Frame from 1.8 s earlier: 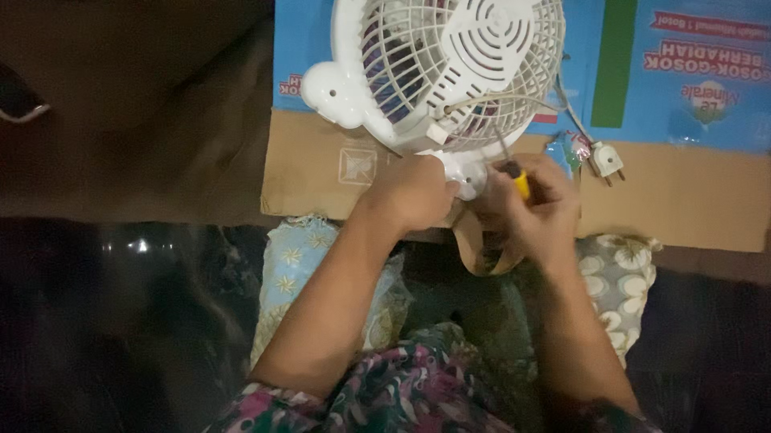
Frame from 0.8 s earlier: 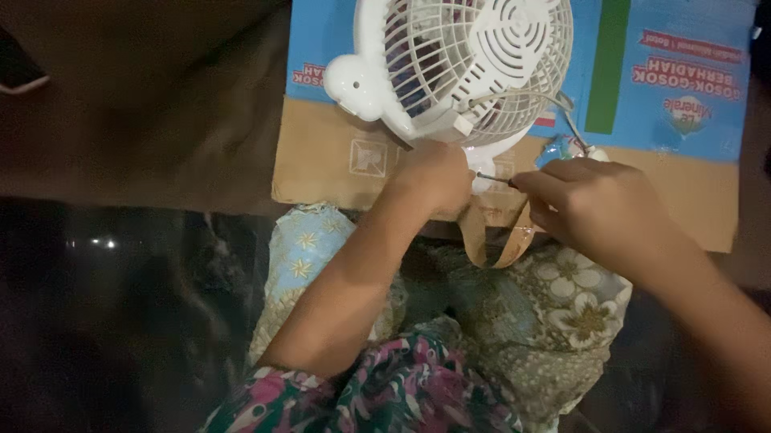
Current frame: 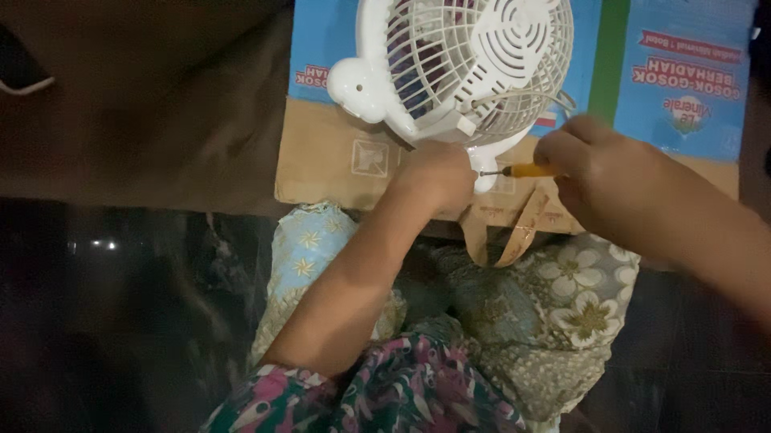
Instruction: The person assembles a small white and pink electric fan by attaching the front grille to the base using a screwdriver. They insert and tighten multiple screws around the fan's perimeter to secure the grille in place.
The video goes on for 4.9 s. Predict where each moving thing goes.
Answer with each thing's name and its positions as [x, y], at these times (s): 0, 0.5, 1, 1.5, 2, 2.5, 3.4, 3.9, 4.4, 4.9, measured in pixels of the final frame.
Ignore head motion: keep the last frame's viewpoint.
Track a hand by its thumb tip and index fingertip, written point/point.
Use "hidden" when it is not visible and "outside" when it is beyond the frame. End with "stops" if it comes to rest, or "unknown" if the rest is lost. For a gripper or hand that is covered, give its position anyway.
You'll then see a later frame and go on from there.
small white and pink electric fan: [460, 67] [458, 68] [459, 66] [460, 65] [457, 68] [458, 65] [461, 63] [470, 48] [469, 53] [478, 34]
yellow-handled screwdriver: [520, 171] [515, 169] [515, 167] [516, 161] [516, 169] [507, 172] [520, 175] [526, 171] [709, 115] outside
left hand: [465, 182]/[454, 180] [473, 176]/[453, 175] [471, 175]/[455, 175] [474, 174]/[453, 176] [474, 176]/[453, 173] [474, 176]/[454, 174] [471, 176]/[454, 175] [476, 172]/[454, 166] [454, 159]/[414, 175] [424, 114]/[399, 112]
right hand: [556, 191]/[546, 153] [534, 159]/[546, 141] [535, 173]/[571, 170] [538, 173]/[540, 126] [534, 162]/[570, 156] [524, 182]/[565, 173] [546, 162]/[571, 172] [549, 156]/[572, 169] [710, 120]/[694, 109] outside

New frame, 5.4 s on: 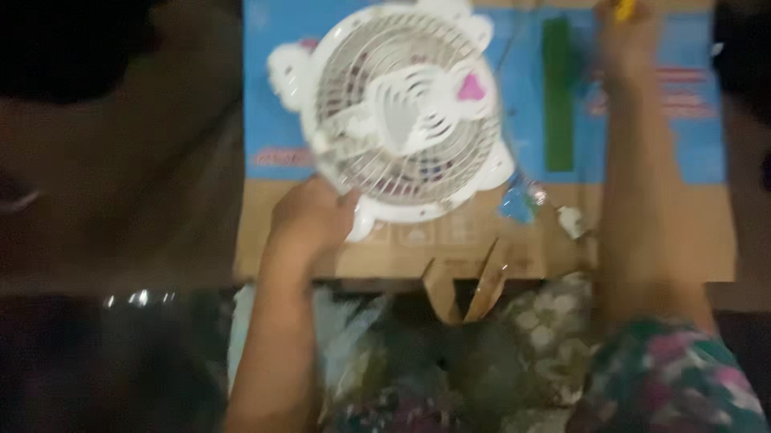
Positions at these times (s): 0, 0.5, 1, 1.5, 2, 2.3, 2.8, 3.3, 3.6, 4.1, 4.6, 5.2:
small white and pink electric fan: [398, 114] [362, 137] [377, 130] [388, 135] [395, 138] [391, 140] [388, 137] [367, 137] [368, 136] [374, 134] stops
yellow-handled screwdriver: [624, 10] [482, 208] [423, 221] [440, 220] [429, 224] [423, 228] [448, 233] [463, 216] [433, 233] [379, 224] [392, 212] [393, 213]
left hand: [357, 194]/[340, 190] [349, 213]/[290, 183] [387, 227]/[387, 212] [388, 219]/[389, 205] [379, 214]/[391, 203] [379, 214]/[394, 205] [386, 217]/[389, 202] [375, 217]/[385, 203] [377, 209]/[391, 200] [384, 208]/[396, 202] stops
right hand: [604, 9]/[606, 11] [461, 217]/[465, 214] [415, 226]/[421, 214] [428, 216]/[436, 211] [418, 221]/[426, 214] [419, 228]/[423, 214] [435, 228]/[436, 220] [467, 229]/[469, 217] [455, 254]/[454, 234] [418, 241]/[389, 222] [405, 225]/[402, 180] [404, 206]/[445, 206]

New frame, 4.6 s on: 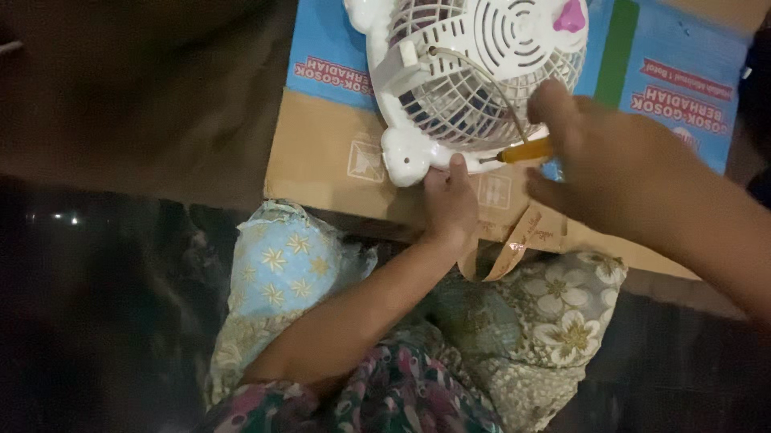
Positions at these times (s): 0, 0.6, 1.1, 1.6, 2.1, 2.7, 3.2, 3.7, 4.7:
small white and pink electric fan: [476, 67] [478, 67] [478, 66] [478, 64] [481, 61] [477, 61] [481, 57] stops
yellow-handled screwdriver: [518, 153] [519, 153] [520, 159] [518, 160] [526, 156] [518, 161] [526, 158] [532, 154] [534, 170]
right hand: [532, 168]/[542, 120] [539, 147]/[586, 154] [546, 151]/[595, 167] [533, 168]/[563, 154] [552, 169]/[578, 151] [532, 174]/[566, 163] [546, 178]/[567, 153] [546, 169]/[570, 145] [577, 149]/[595, 173]

